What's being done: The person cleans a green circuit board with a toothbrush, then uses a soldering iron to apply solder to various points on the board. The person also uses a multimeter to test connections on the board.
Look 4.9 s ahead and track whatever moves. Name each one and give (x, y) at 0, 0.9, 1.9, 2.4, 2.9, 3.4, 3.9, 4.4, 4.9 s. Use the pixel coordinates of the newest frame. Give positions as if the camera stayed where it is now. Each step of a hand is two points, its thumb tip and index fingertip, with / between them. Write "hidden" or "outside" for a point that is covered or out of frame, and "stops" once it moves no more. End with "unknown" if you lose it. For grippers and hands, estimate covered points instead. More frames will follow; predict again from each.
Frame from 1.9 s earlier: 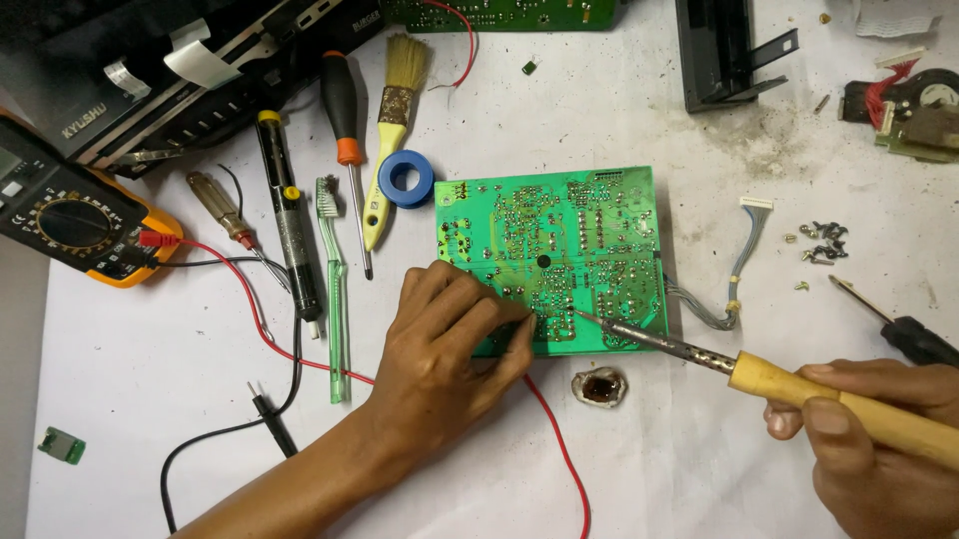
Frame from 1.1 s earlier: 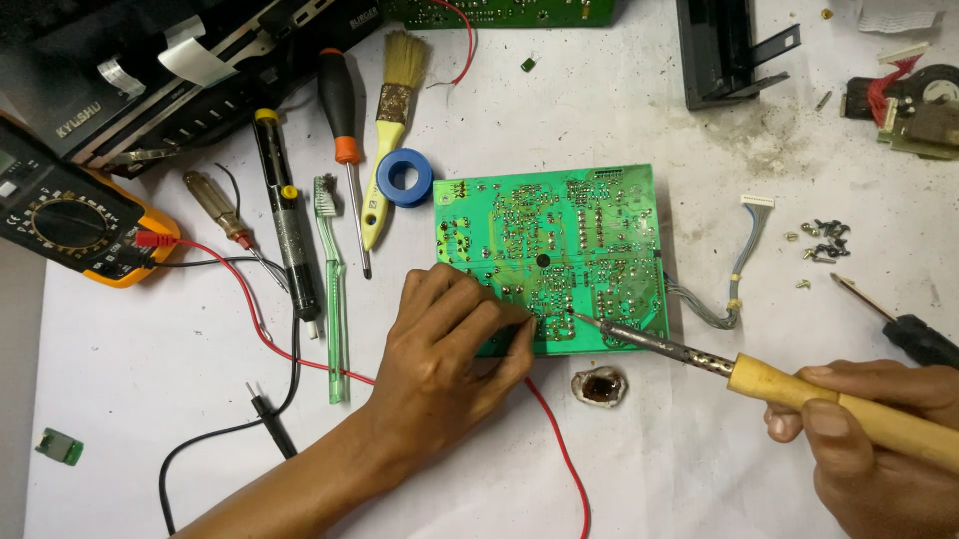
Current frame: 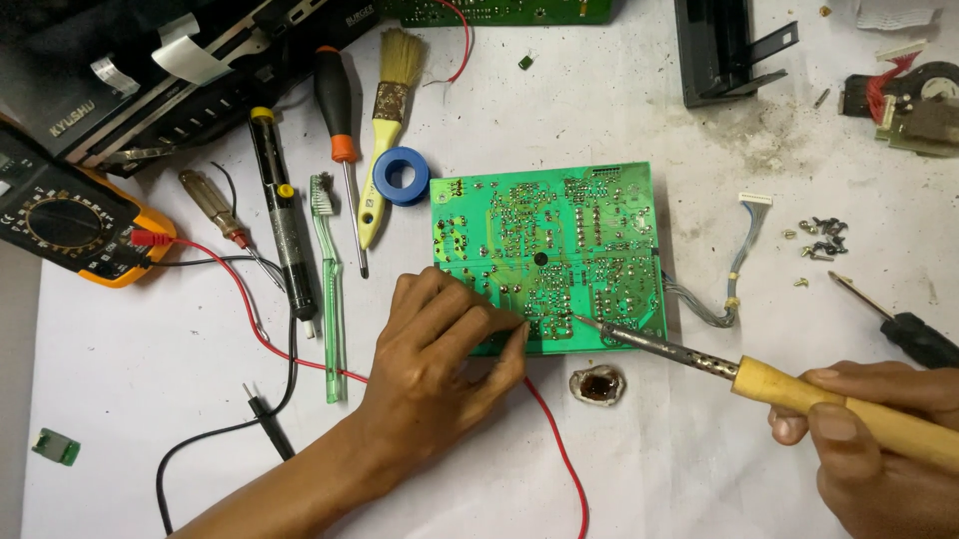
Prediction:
left hand: (530, 322)/(508, 329) (526, 316)/(507, 323) (526, 313)/(507, 322) (528, 313)/(512, 321) (530, 312)/(512, 322) (530, 311)/(512, 323) (526, 308)/(514, 305) (507, 318)/(507, 302) (494, 331)/(505, 307)
right hand: (826, 387)/(818, 384) (818, 377)/(810, 383) (813, 373)/(814, 384) (807, 371)/(800, 410) (807, 376)/(800, 410) (812, 378)/(814, 390) (833, 379)/(827, 391) (845, 385)/(835, 393) (846, 394)/(831, 399)

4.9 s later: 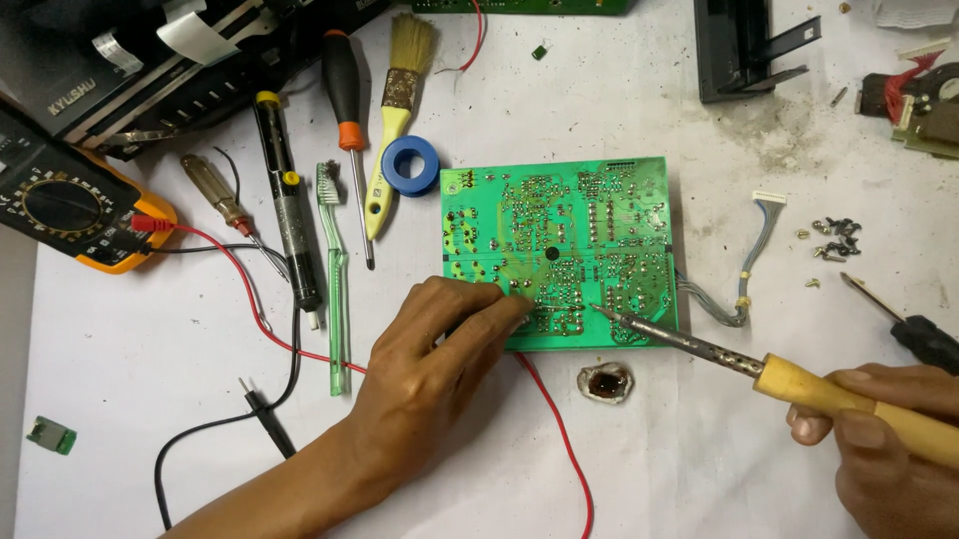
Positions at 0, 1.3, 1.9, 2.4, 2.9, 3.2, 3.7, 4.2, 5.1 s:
left hand: (506, 324)/(518, 300) (513, 334)/(535, 311) (515, 332)/(536, 309) (516, 331)/(535, 310) (517, 334)/(536, 310) (519, 334)/(535, 309) (517, 331)/(533, 307) (515, 330)/(531, 307) (512, 326)/(524, 308)
right hand: (858, 395)/(842, 400) (835, 393)/(826, 424) (831, 392)/(830, 407) (830, 396)/(826, 400) (832, 392)/(825, 415) (831, 396)/(830, 396) (825, 389)/(819, 424) (828, 388)/(795, 420) (841, 396)/(830, 376)

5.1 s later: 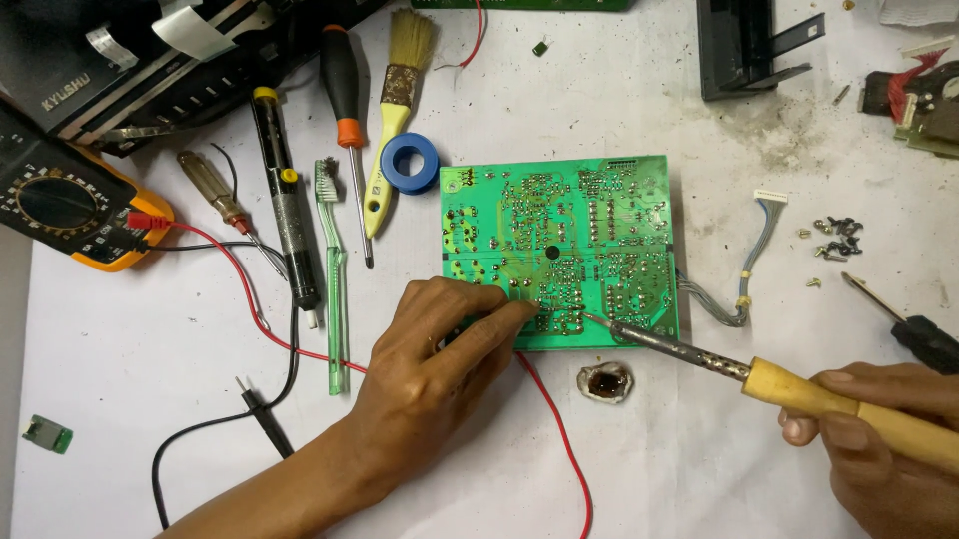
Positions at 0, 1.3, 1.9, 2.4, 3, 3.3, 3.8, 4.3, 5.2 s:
short piece of thin solder wire: (556, 311) (559, 316) (558, 316) (554, 315) (558, 327) stops
left hand: (512, 325)/(525, 307) (516, 329)/(528, 312) (515, 329)/(528, 312) (515, 330)/(527, 314) (515, 341)/(529, 325) (517, 343)/(528, 328) (518, 345)/(531, 327) stops
right hand: (842, 395)/(830, 376) (843, 397)/(833, 379) (841, 397)/(825, 383) (851, 402)/(839, 381) (849, 402)/(831, 386) (832, 393)/(825, 410) (828, 394)/(823, 416) (848, 410)/(824, 391) (832, 408)/(818, 413)

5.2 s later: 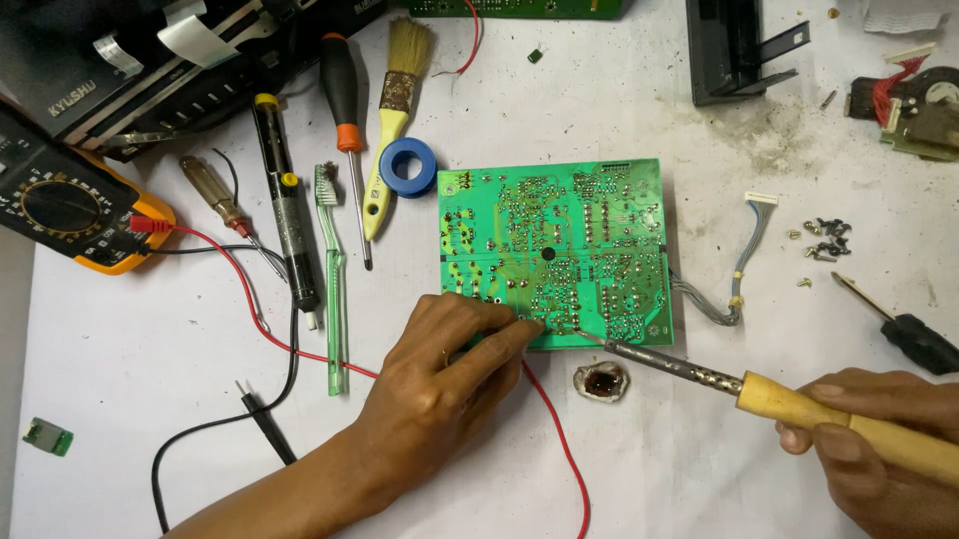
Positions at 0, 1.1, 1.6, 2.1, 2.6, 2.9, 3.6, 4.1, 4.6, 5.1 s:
soldering iron with yellow wooden handle: (772, 401) (774, 400) (779, 396) (775, 395) (781, 395) (790, 395) (773, 394) (769, 393) stops
short piece of thin solder wire: (559, 328) (555, 326) (552, 325) (552, 322) (550, 319) (541, 312) (533, 320) stops
left hand: (521, 345)/(534, 328) (517, 338)/(527, 322) (516, 336)/(526, 321) (514, 337)/(524, 321) (511, 333)/(522, 317) (497, 325)/(512, 306) (501, 336)/(498, 321) (504, 337)/(500, 323) (504, 334)/(503, 320) (504, 340)/(509, 325)
right hand: (825, 406)/(812, 411) (833, 403)/(823, 390) (841, 402)/(830, 408) (835, 399)/(823, 391) (851, 405)/(838, 383) (845, 427)/(842, 379) (837, 405)/(825, 378) (829, 403)/(818, 379) (823, 400)/(814, 377) (822, 406)/(813, 380)

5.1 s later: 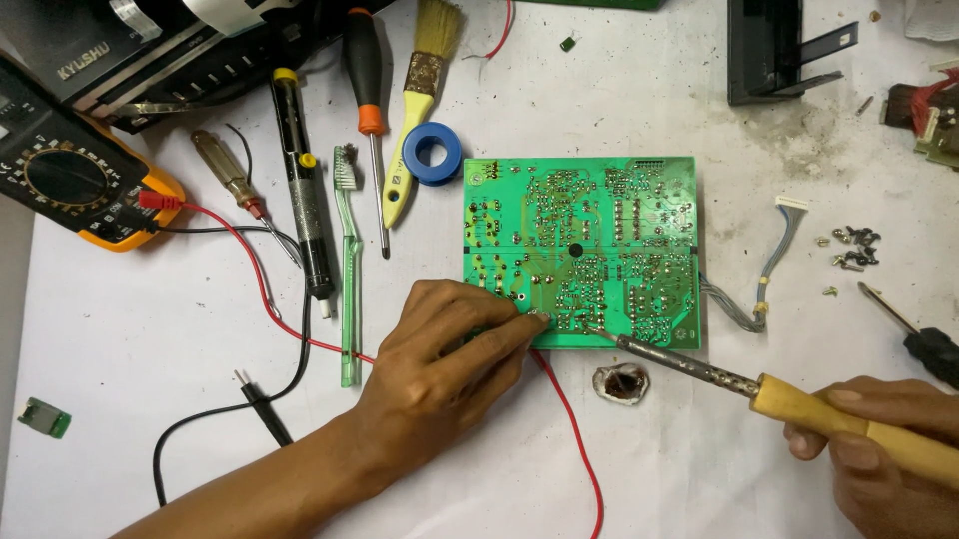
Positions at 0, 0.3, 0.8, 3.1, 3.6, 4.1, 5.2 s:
soldering iron with yellow wooden handle: (785, 403) (786, 402) (791, 401) hidden outside (903, 299) (794, 359)
short piece of thin solder wire: (566, 325) (566, 322) (569, 323) (456, 216) (447, 215) (588, 236) (589, 256)
left hand: (530, 339)/(538, 323) (528, 337)/(540, 317) (521, 337)/(541, 317) (427, 226)/(434, 196) (382, 201)/(399, 190) (528, 246)/(550, 224) (543, 269)/(564, 250)

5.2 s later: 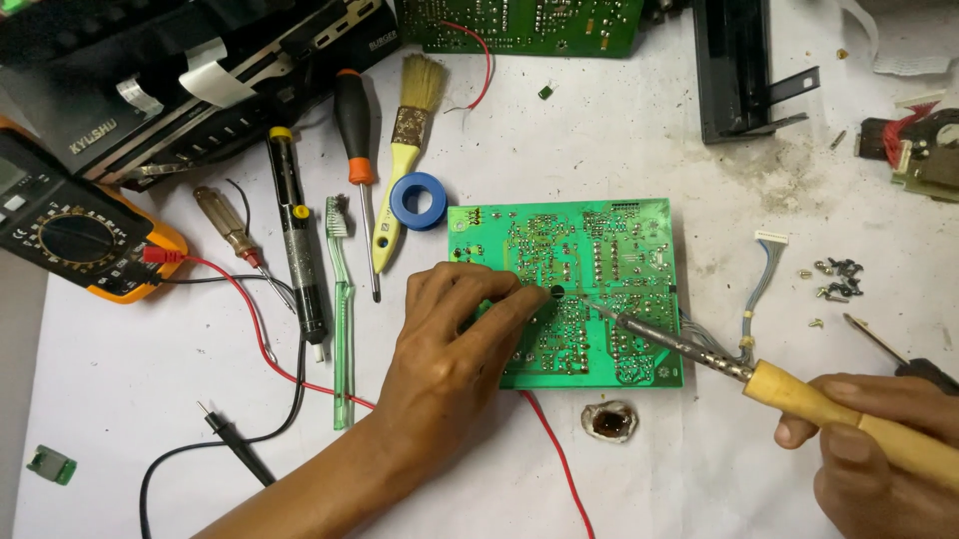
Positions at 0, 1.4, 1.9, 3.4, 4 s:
short piece of thin solder wire: (563, 295) (564, 293) (562, 292) (549, 282) (544, 277)
left hand: (521, 308)/(538, 290) (522, 304)/(539, 288) (524, 304)/(541, 289) (519, 295)/(523, 284) (519, 293)/(519, 279)
right hand: (849, 407)/(839, 391) (835, 399)/(821, 408) (840, 396)/(834, 397) (843, 398)/(836, 379) (841, 398)/(835, 382)

